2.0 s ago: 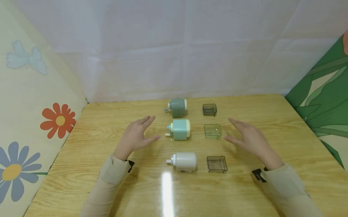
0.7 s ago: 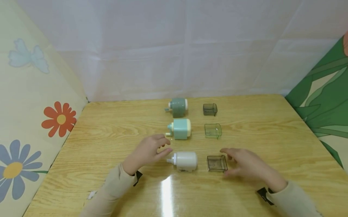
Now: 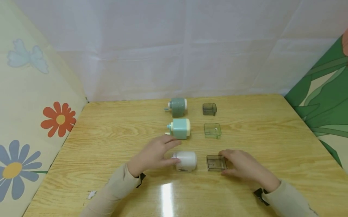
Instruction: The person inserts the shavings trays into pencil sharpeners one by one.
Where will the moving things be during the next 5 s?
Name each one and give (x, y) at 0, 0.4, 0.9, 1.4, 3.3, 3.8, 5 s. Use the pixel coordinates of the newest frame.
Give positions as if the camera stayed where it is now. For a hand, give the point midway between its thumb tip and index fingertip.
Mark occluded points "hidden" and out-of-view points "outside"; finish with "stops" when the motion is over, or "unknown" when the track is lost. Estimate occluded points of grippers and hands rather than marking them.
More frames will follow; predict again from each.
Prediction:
large smoky gray shavings tray: (216, 163) (216, 163) (211, 162) (205, 162) (200, 164) (198, 163) (196, 163)
left hand: (188, 152) (195, 158) stops
right hand: (227, 165) (227, 164) (222, 164) (217, 165) (211, 165) (209, 165) (206, 166)

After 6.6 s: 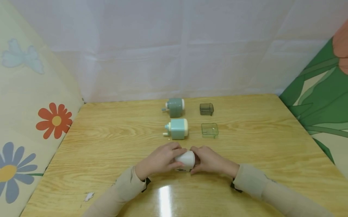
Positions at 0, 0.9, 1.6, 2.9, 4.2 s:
left hand: (193, 158) (188, 140) (187, 138) (189, 125) (189, 126)
right hand: (196, 166) (211, 136) (220, 130) (219, 131) (212, 131)

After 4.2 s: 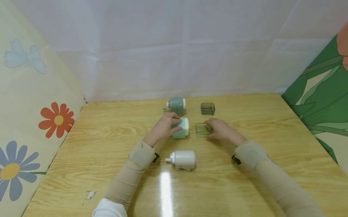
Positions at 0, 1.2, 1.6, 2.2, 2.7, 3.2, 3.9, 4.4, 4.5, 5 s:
clear light green shavings tray: (204, 130) (193, 130) (193, 131) (192, 131) (193, 131) (192, 131) (191, 132) (190, 131) (190, 131) hidden
right hand: (213, 130) (201, 131) (201, 131) (197, 132) (196, 131) (199, 132) (198, 132) (196, 133) (195, 133) (191, 132)

